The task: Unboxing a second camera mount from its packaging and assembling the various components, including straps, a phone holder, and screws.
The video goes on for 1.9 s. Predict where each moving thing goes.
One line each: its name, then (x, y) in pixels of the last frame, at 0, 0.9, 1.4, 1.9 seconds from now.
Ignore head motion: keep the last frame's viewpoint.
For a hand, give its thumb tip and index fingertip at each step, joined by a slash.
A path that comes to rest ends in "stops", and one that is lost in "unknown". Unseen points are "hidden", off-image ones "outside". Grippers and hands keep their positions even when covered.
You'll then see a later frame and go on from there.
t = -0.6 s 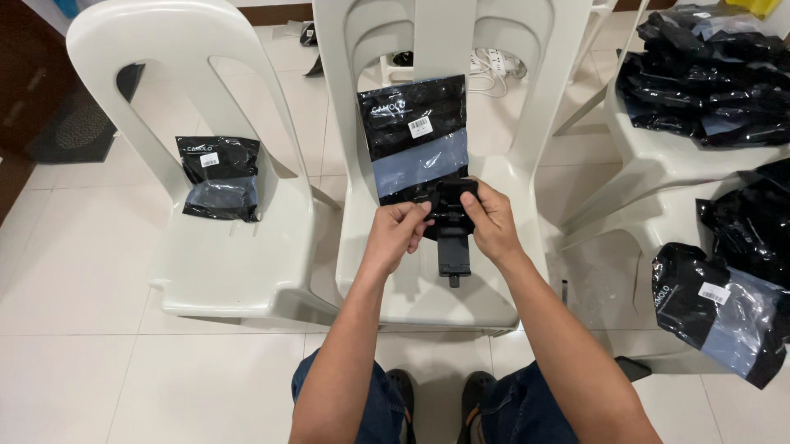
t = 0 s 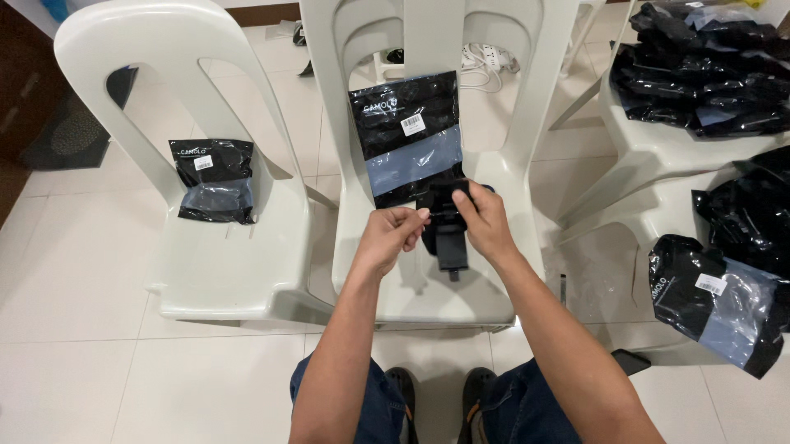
right hand: (464, 192)/(450, 197) (468, 182)/(458, 194) (463, 199)/(449, 201) (470, 186)/(462, 212)

